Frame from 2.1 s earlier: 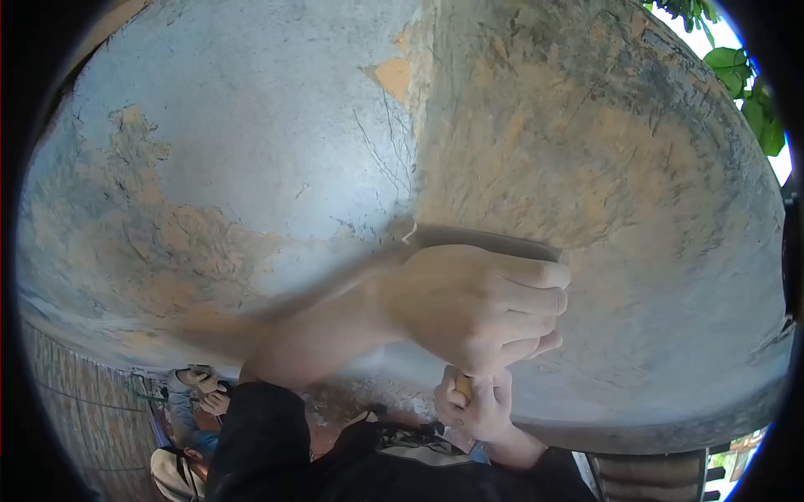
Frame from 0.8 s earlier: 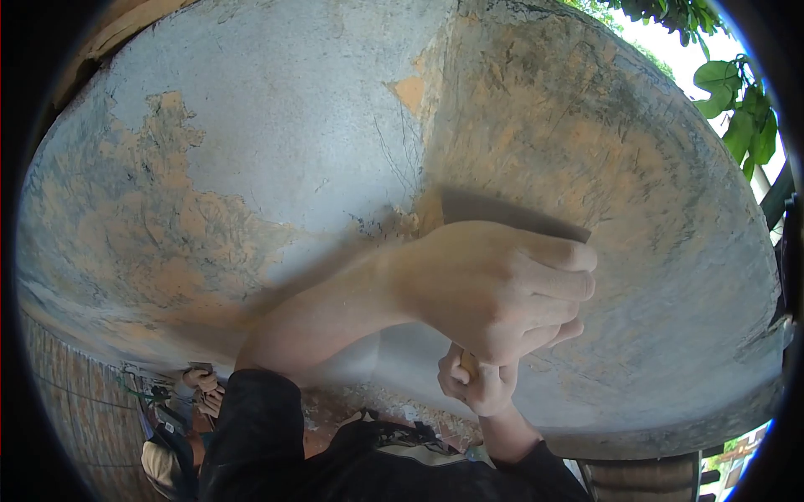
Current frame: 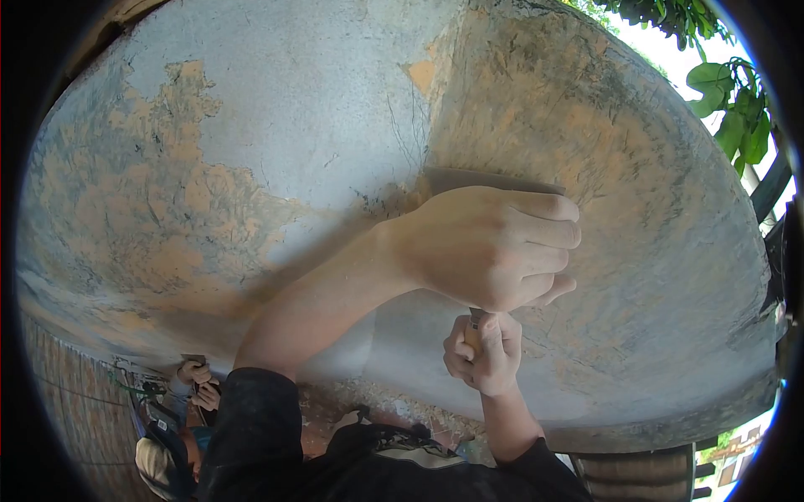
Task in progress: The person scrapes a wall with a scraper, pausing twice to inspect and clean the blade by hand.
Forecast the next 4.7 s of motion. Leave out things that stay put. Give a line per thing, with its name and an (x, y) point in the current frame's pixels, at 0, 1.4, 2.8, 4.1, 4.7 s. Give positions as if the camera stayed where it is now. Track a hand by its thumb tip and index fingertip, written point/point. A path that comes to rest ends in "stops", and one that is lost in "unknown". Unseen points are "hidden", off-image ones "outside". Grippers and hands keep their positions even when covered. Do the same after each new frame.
wide metal scraper with yellow wooden handle: (487, 251) (454, 242) (423, 310) (445, 307) (450, 324)
left hand: (564, 274)/(520, 276) (510, 282)/(488, 274) (465, 335)/(453, 328) (491, 332)/(468, 326) (497, 340)/(477, 339)
right hand: (495, 314)/(472, 341) (444, 300)/(399, 337) (421, 346)/(392, 362) (419, 341)/(410, 363) (440, 367)/(414, 358)

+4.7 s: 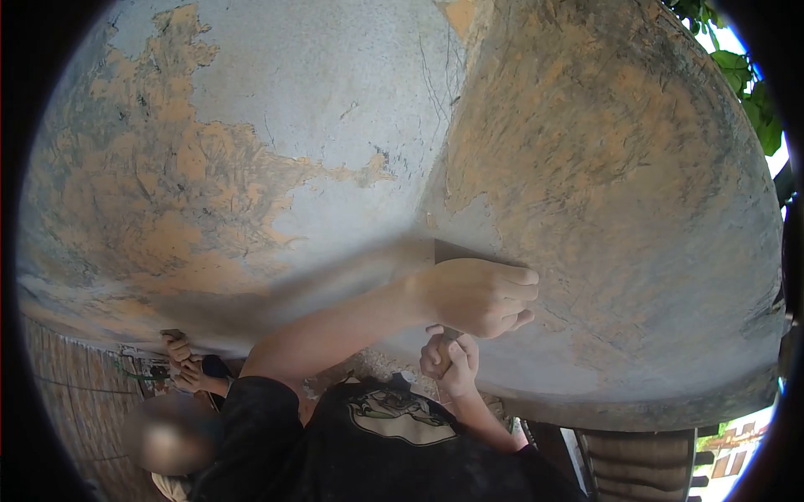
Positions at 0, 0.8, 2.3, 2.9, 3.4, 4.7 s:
wide metal scraper with yellow wooden handle: (470, 295) (477, 281) (491, 290) (492, 278) (498, 280) (492, 248)
left hand: (520, 312)/(499, 311) (441, 265)/(461, 271) (455, 256)/(487, 271) (454, 246)/(489, 264) (456, 249)/(492, 271) (444, 222)/(489, 244)
right hand: (458, 340)/(430, 330) (485, 336)/(442, 318) (508, 357)/(482, 327) (511, 352)/(487, 326) (514, 353)/(495, 326) (525, 330)/(501, 307)

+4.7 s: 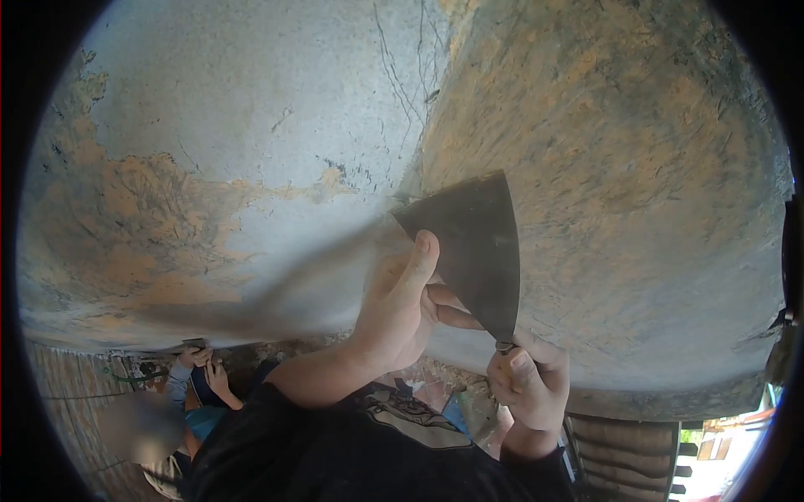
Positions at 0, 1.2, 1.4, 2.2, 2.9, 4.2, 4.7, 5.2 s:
wide metal scraper with yellow wooden handle: (477, 264) (538, 241) (522, 251) (500, 241) (530, 260) (544, 243) (550, 224) (514, 272)
left hand: (421, 237)/(474, 258) (466, 209)/(538, 236) (452, 222)/(526, 255) (449, 219)/(517, 245) (456, 229)/(529, 255) (454, 201)/(536, 235) (456, 194)/(530, 225) (446, 244)/(513, 259)
right hand: (512, 357)/(486, 325) (596, 369)/(590, 311) (568, 372)/(563, 319) (547, 354)/(542, 308) (591, 385)/(588, 333) (610, 371)/(610, 329) (633, 358)/(628, 316) (643, 412)/(600, 379)

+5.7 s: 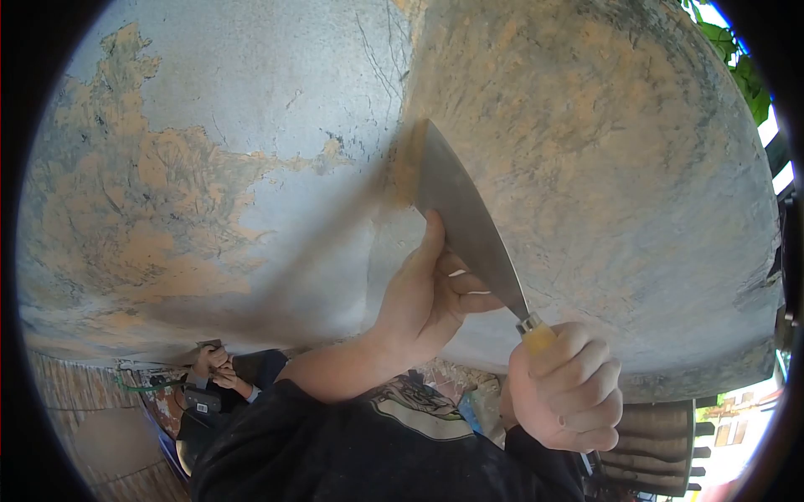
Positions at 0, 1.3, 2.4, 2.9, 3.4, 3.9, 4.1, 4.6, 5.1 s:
wide metal scraper with yellow wooden handle: (475, 232) (500, 226) (545, 244) (514, 240) (558, 334) (601, 487) outside outside outside
left hand: (423, 223)/(483, 231) (467, 223)/(517, 225) (499, 236)/(550, 262) (469, 234)/(527, 249) (531, 314)/(531, 338) (598, 492)/(593, 490) outside outside outside
right hand: (624, 430)/(568, 414) (636, 361)/(598, 379) (661, 372)/(625, 388) (641, 373)/(602, 396) (570, 419)/(559, 403) outside/(576, 491) outside outside outside

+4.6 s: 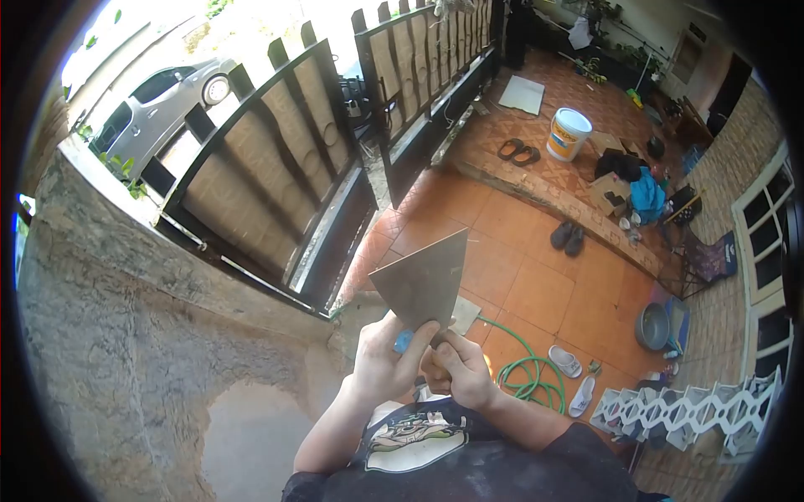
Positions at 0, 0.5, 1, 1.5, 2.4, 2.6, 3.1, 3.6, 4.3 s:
wide metal scraper with yellow wooden handle: (427, 291) (420, 227) (383, 134) (471, 144) (571, 169) (578, 174) (588, 176) (607, 163) (621, 177)
left hand: (432, 327)/(436, 311) (395, 247)/(405, 226) (360, 139)/(368, 117) (452, 141)/(453, 119) (582, 163)/(583, 154) (589, 171)/(589, 163) (600, 178)/(602, 171) (618, 165)/(616, 154) (632, 189)/(624, 166)
right hand: (440, 345)/(418, 344) (414, 281)/(390, 274) (394, 194)/(384, 162) (484, 207)/(466, 174) (582, 228)/(542, 213) (587, 232)/(549, 221) (597, 236)/(560, 229) (617, 226)/(580, 224) (628, 244)/(593, 247)

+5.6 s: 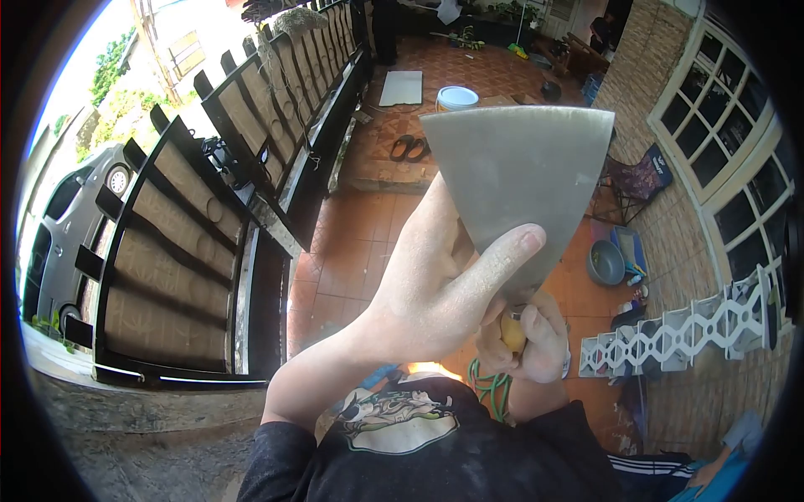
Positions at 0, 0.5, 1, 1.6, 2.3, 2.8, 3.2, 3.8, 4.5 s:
wide metal scraper with yellow wooden handle: (515, 211) (493, 201) (394, 236) outside hidden hidden hidden hidden hidden
left hand: (535, 239)/(517, 169) (513, 232)/(489, 168) (404, 260)/(380, 204) outside unknown
right hand: (539, 302)/(478, 313) (530, 297)/(469, 311) (457, 315)/(405, 327) outside unknown

